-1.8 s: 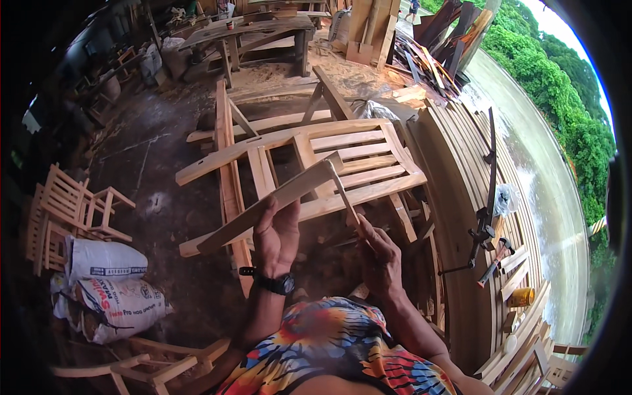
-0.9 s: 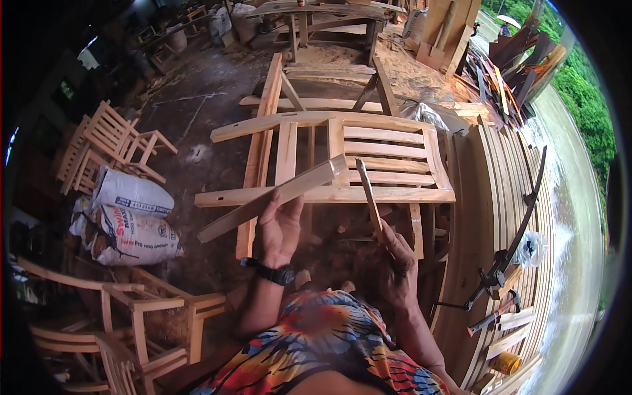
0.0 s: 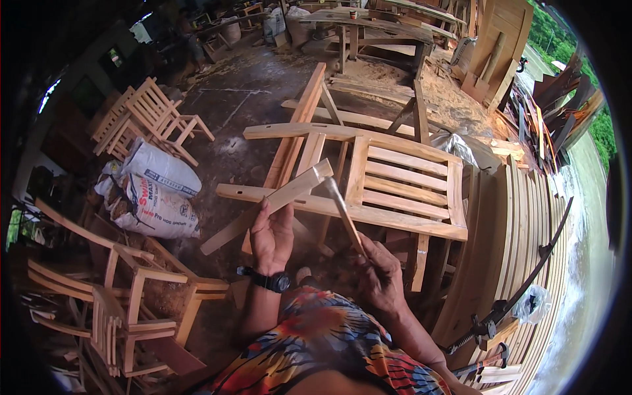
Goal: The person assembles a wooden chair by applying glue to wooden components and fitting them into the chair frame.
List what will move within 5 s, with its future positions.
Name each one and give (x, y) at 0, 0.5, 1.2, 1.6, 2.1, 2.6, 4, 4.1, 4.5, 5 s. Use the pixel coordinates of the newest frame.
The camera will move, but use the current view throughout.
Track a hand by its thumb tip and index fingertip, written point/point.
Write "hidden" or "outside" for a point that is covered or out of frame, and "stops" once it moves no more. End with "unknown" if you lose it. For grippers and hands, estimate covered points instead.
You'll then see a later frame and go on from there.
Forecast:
wooden rail with tenon ends: (268, 205) (204, 154) (231, 102) (249, 97) (241, 98) (203, 135) (205, 169) stops
thin wooden glue stick: (346, 217) (358, 181) (339, 142) (337, 131) (332, 126) (312, 128) (322, 148) (319, 148) (303, 143) (306, 148)
left hand: (261, 204)/(270, 196) (214, 142)/(210, 137) (233, 86)/(231, 92) (255, 86)/(251, 91) (243, 86)/(242, 91) (204, 117)/(204, 121) (214, 154)/(210, 160) (217, 156)/(212, 161) (216, 160)/(212, 162) (216, 163)/(213, 164)
right hand: (362, 260)/(358, 234) (365, 222)/(370, 205) (339, 172)/(346, 165) (337, 160)/(346, 153) (336, 155)/(343, 149) (329, 158)/(333, 147) (347, 178)/(344, 163) (344, 178)/(340, 164) (334, 174)/(326, 160) (334, 187)/(325, 173)

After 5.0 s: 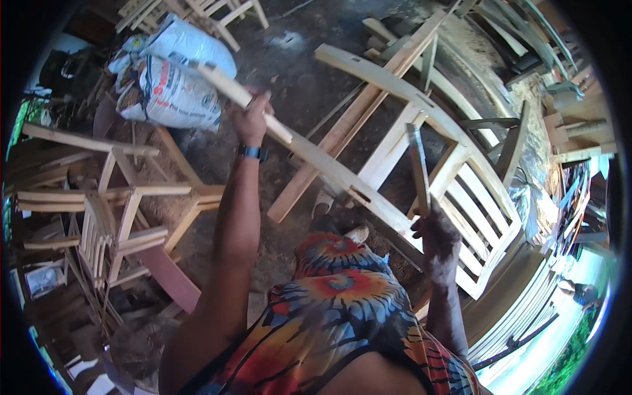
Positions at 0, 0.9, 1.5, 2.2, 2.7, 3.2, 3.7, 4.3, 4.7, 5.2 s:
wooden rail with tenon ends: (243, 100) hidden hidden hidden (267, 182) stops
thin wooden glue stick: (420, 170) (472, 342) outside outside stops
left hand: (262, 98)/(256, 97) (272, 117)/(264, 113) (320, 235)/(317, 234) (307, 263)/(304, 253) (324, 264)/(319, 253) (323, 244)/(324, 243) (336, 318)/(344, 315) (322, 320)/(325, 325) (340, 311)/(340, 316) (335, 315)/(335, 306)
right hand: (419, 229)/(419, 206) (437, 347)/(451, 340) outside (355, 358)/(357, 354) (341, 320)/(342, 318) (308, 340)/(302, 334) (320, 317)/(323, 314) (313, 328)/(322, 327) (317, 333)/(321, 331) (317, 318)/(317, 314)

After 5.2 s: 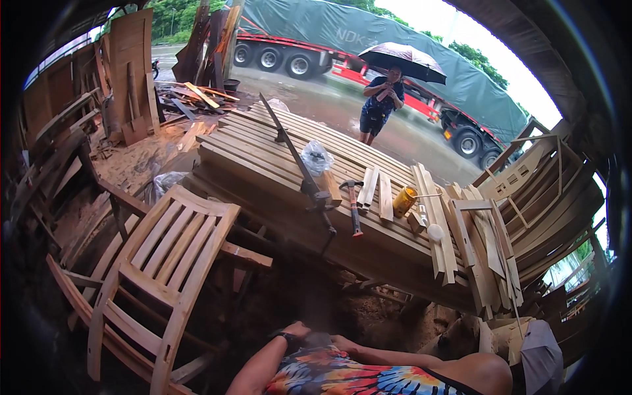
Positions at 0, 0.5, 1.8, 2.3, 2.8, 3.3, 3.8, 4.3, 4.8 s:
left hand: (311, 331)/(306, 333) (314, 328)/(314, 330) (308, 324)/(306, 329) (307, 318)/(312, 325) (311, 316)/(319, 325) (304, 326)/(303, 323) (286, 318)/(286, 320) (255, 339)/(256, 341) (255, 334)/(258, 340)
right hand: (321, 346)/(321, 345) (322, 339)/(319, 337) (309, 334)/(309, 326) (308, 338)/(303, 332) (309, 334)/(307, 330) (312, 338)/(310, 327) (346, 309)/(346, 307) (409, 165)/(408, 159) (404, 136)/(402, 133)

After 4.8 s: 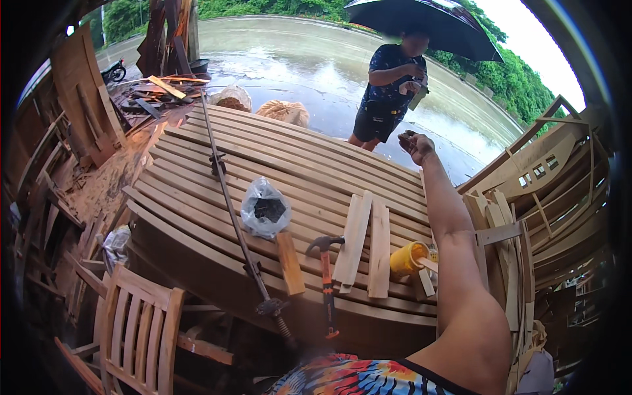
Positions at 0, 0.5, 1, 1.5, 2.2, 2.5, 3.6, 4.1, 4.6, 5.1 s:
left hand: (243, 391)/(247, 394) (247, 392)/(250, 394) (253, 394)/(255, 394) (259, 392)/(263, 394) (258, 390)/(261, 392) (258, 391)/(259, 391) (258, 388)/(260, 388) (256, 386)/(261, 389) (255, 386)/(260, 389) (259, 377)/(263, 379)
right hand: (410, 137)/(405, 130) (412, 115)/(411, 111) (414, 110)/(415, 106) (415, 102)/(414, 100) (414, 105)/(413, 102) (415, 108)/(414, 104) (418, 106)/(418, 103) (421, 108)/(420, 108) (418, 110)/(416, 109) (439, 104)/(437, 103)

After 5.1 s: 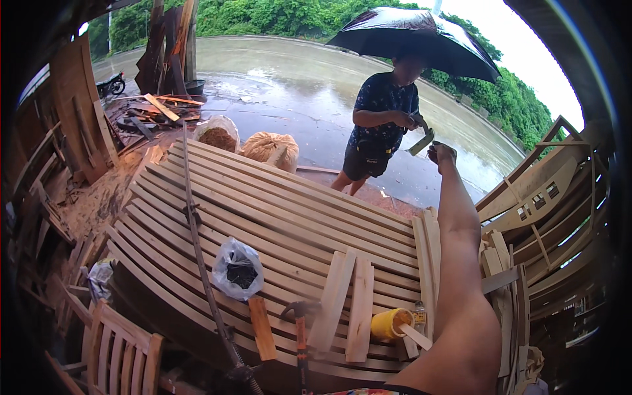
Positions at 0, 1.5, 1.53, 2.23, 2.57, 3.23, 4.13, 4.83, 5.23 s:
thin wooden glue stick: (416, 337) (416, 337) (416, 337) (416, 337) (416, 337) (416, 337) (424, 319) outside outside
wooden rail with tenon ends: (337, 300) (337, 300) (337, 300) (337, 300) (332, 296) outside outside outside outside
right hand: (432, 141)/(430, 139) (504, 278)/(503, 271) (502, 284)/(500, 277) (367, 346)/(368, 338) (316, 322)/(327, 322) outside (453, 317)/(433, 308) outside outside

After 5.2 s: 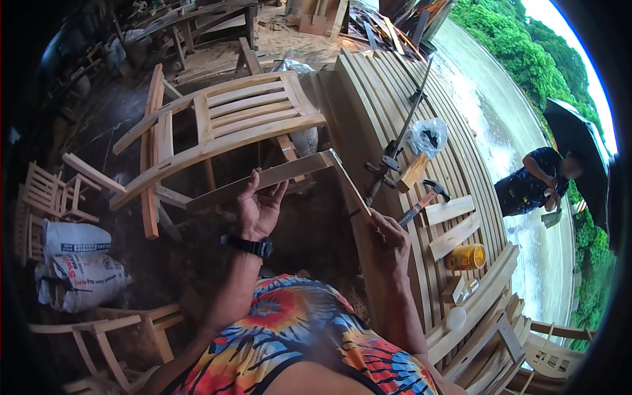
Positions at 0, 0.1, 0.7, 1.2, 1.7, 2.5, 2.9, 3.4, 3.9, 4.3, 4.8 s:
thin wooden glue stick: (352, 186) (344, 185) (335, 184) (334, 187) (325, 180) (193, 118) (136, 119) (135, 125) (130, 125) (128, 127) (123, 125)
wooden rail with tenon ends: (263, 179) (258, 182) (252, 185) (248, 185) (232, 187) (34, 175) (84, 190) (100, 199) stops
left hand: (252, 174)/(258, 171) (248, 177)/(254, 173) (243, 181)/(247, 176) (233, 183)/(238, 178) (222, 186)/(227, 179) (30, 206)/(34, 183) (79, 205)/(85, 196) (97, 208)/(106, 203) stops
right hand: (371, 226)/(371, 211) (369, 225)/(366, 210) (362, 224)/(359, 209) (359, 226)/(358, 211) (351, 218)/(348, 203) (210, 121)/(209, 116) (150, 109)/(145, 113) (144, 112)/(141, 117) (138, 114)/(138, 114) (133, 118)/(132, 118) (129, 114)/(129, 113)

